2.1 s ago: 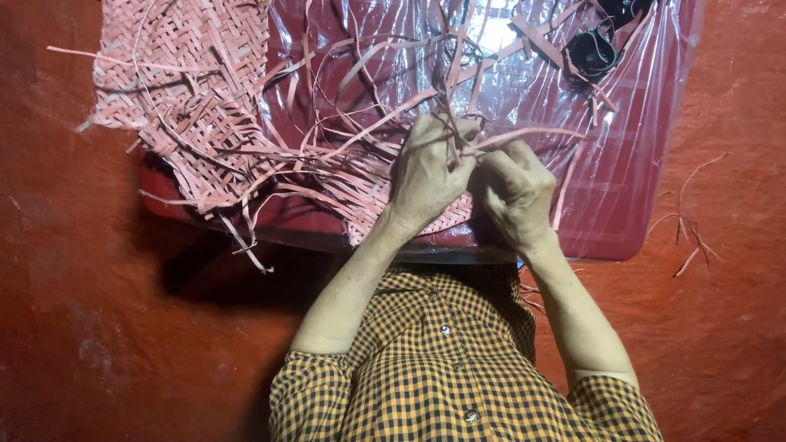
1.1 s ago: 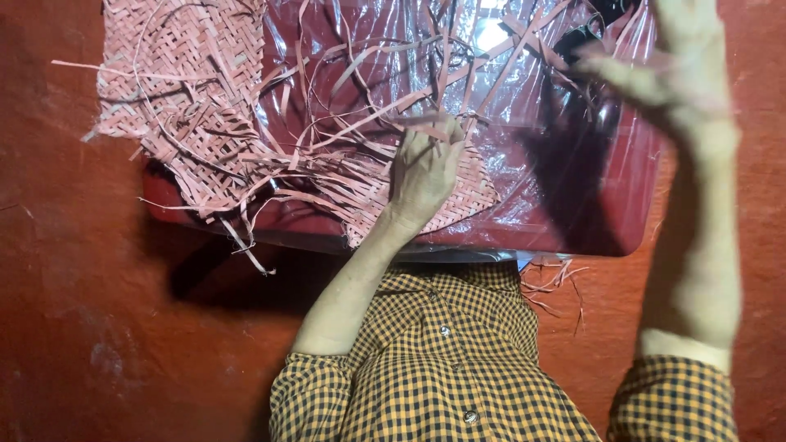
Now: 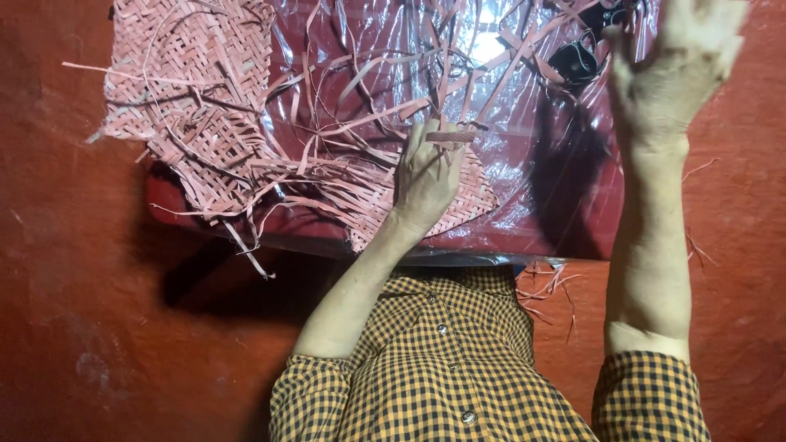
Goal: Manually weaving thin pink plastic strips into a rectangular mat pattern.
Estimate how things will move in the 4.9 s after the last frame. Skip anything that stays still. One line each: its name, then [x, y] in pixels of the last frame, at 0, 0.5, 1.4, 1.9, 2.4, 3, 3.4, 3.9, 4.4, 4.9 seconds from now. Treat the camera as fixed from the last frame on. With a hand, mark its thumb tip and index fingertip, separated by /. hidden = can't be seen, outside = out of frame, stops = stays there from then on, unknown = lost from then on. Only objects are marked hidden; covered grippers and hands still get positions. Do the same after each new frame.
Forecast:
partly woven pink mat with loose strips: [418, 199] [418, 201] [423, 200] [421, 206] [425, 207] [426, 211] [425, 212] [425, 213] [418, 215] [419, 216]
left hand: [456, 154]/[458, 153] [452, 155]/[464, 139] [448, 117]/[473, 98] [452, 114]/[455, 104] [447, 125]/[468, 125] [476, 145]/[460, 144] [466, 153]/[457, 148] [465, 156]/[465, 158] [461, 163]/[456, 165] [456, 147]/[443, 148]
right hand: [612, 18]/outside [463, 160]/[469, 142] [479, 157]/[478, 156] [477, 159]/[476, 152] [481, 162]/[481, 158] [475, 158]/[482, 146] [471, 158]/[477, 153] [475, 157]/[478, 160] [464, 178]/[472, 169] [452, 190]/[473, 165]

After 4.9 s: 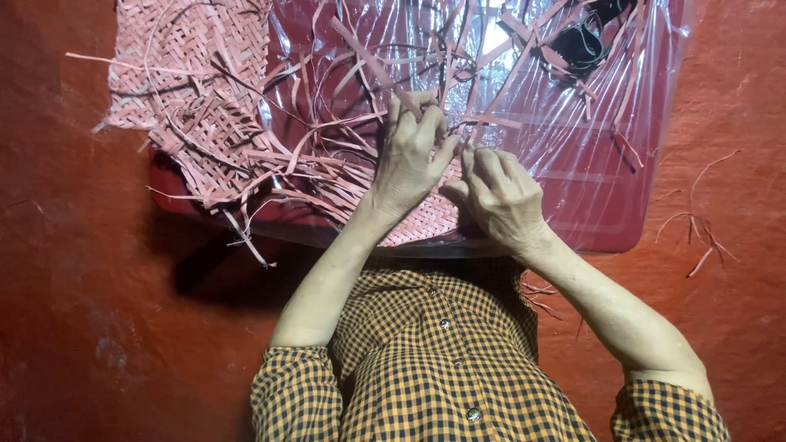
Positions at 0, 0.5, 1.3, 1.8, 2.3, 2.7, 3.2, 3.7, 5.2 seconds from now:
left hand: [454, 136]/[439, 136] [453, 140]/[444, 136] [444, 148]/[440, 140] [408, 121]/[422, 113] [399, 139]/[406, 132] [418, 118]/[455, 82] [429, 134]/[428, 124] [434, 140]/[435, 111] [424, 132]/[431, 96]
right hand: [448, 179]/[469, 153] [449, 173]/[467, 150] [504, 139]/[494, 127] [464, 150]/[451, 140] [460, 145]/[455, 144] [458, 145]/[454, 152] [460, 143]/[451, 152] [459, 146]/[450, 145] [452, 157]/[443, 158]

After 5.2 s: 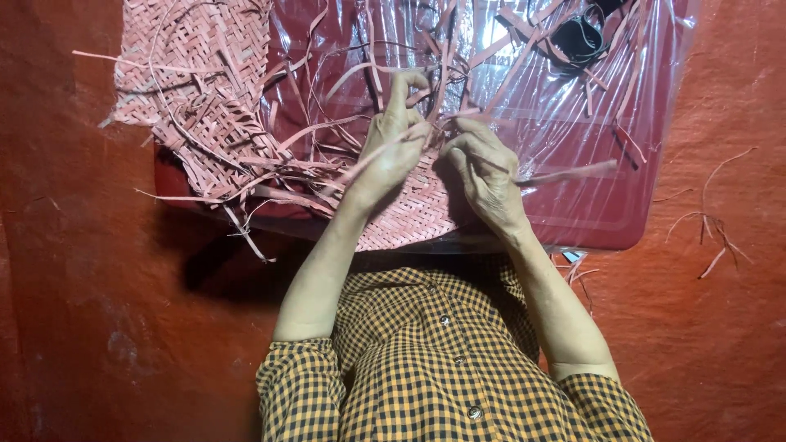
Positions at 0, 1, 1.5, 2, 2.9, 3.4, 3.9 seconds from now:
partly woven pink mat with loose strips: [405, 201] [399, 206] [394, 204] [395, 205] [390, 206] [399, 209] [413, 203]
left hand: [424, 125]/[429, 88] [434, 169]/[430, 163] [412, 139]/[416, 135] [414, 135]/[412, 132] [186, 266]/[143, 253] [409, 159]/[420, 150] [392, 167]/[412, 169]
right hand: [450, 149]/[441, 151] [444, 143]/[440, 143] [440, 156]/[437, 153] [436, 157]/[435, 151] [431, 155]/[441, 159] [436, 157]/[439, 156] [499, 148]/[484, 136]

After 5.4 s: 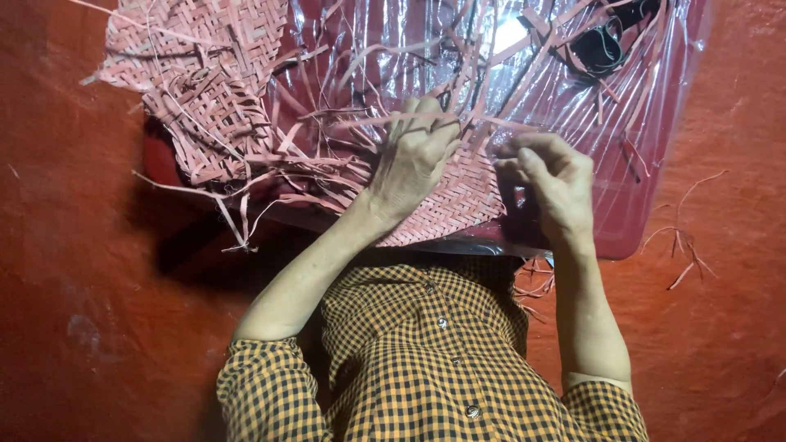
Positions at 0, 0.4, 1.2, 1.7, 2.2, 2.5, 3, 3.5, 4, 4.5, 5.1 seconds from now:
left hand: [458, 140]/[451, 143] [471, 124]/[466, 120] [476, 89]/[465, 81] [488, 118]/[491, 108] [492, 123]/[501, 94] [489, 122]/[498, 108] [491, 137]/[498, 115] [504, 137]/[476, 146] [486, 141]/[475, 144] [479, 148]/[477, 143] [471, 132]/[483, 135]
right hand: [520, 147]/[517, 136] [503, 122]/[505, 110] [513, 102]/[510, 106] [515, 101]/[515, 104] [510, 134]/[514, 137] [507, 131]/[510, 133] [502, 133]/[504, 133] [499, 145]/[498, 145] [527, 156]/[503, 137] [505, 148]/[501, 149] [482, 140]/[495, 115]

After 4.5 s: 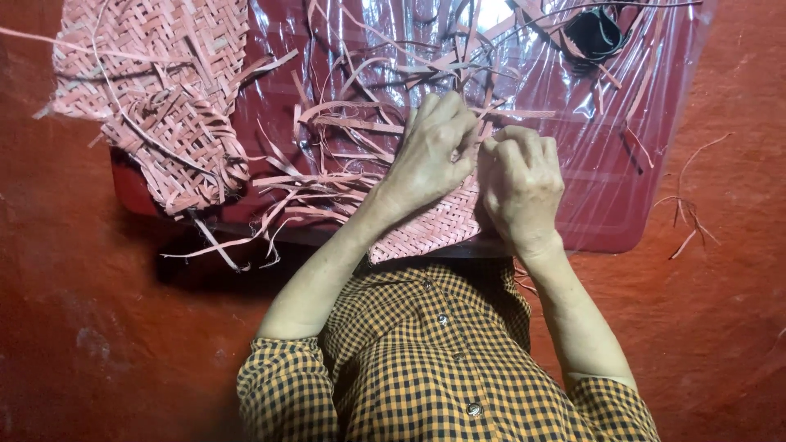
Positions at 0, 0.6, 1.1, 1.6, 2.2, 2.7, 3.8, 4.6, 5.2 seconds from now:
left hand: [468, 149]/[465, 145] [458, 135]/[471, 140] [451, 127]/[475, 108] [469, 123]/[473, 103] [446, 121]/[475, 106] [462, 131]/[485, 111] [451, 124]/[481, 91] [456, 155]/[487, 91] [450, 141]/[470, 126]
right hand: [495, 151]/[491, 154] [469, 149]/[482, 119] [474, 145]/[474, 130] [472, 146]/[476, 129] [480, 147]/[480, 130] [476, 149]/[483, 129] [485, 163]/[486, 156] [509, 167]/[504, 174] [525, 184]/[521, 182]

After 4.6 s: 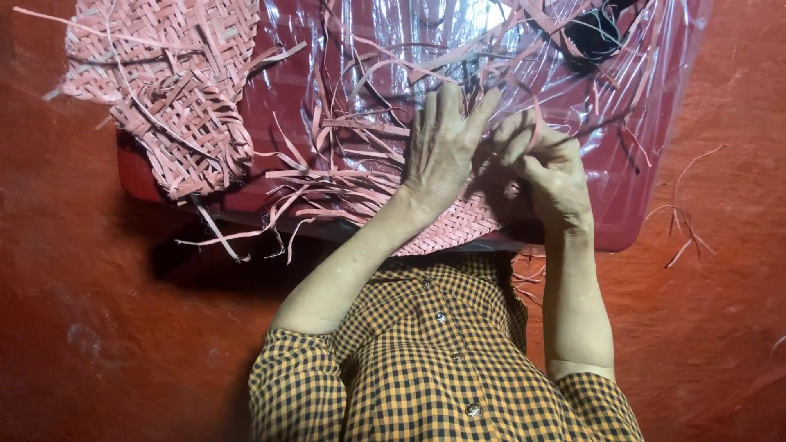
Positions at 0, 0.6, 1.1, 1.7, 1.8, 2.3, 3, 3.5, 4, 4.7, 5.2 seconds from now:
left hand: [464, 145]/[494, 87] [458, 131]/[476, 120] [488, 150]/[491, 143] [485, 145]/[482, 139] [481, 143]/[480, 136] [478, 142]/[476, 133] [464, 137]/[470, 135] [473, 140]/[471, 132] [455, 122]/[471, 106] [462, 122]/[457, 127] [457, 115]/[453, 123]
right hand: [515, 158]/[509, 165] [530, 174]/[526, 172] [518, 126]/[537, 99] [507, 147]/[520, 124] [500, 146]/[514, 120] [490, 131]/[500, 121] [491, 132]/[491, 127] [487, 147]/[486, 139] [482, 155]/[489, 135] [479, 152]/[496, 129] [481, 149]/[495, 129]

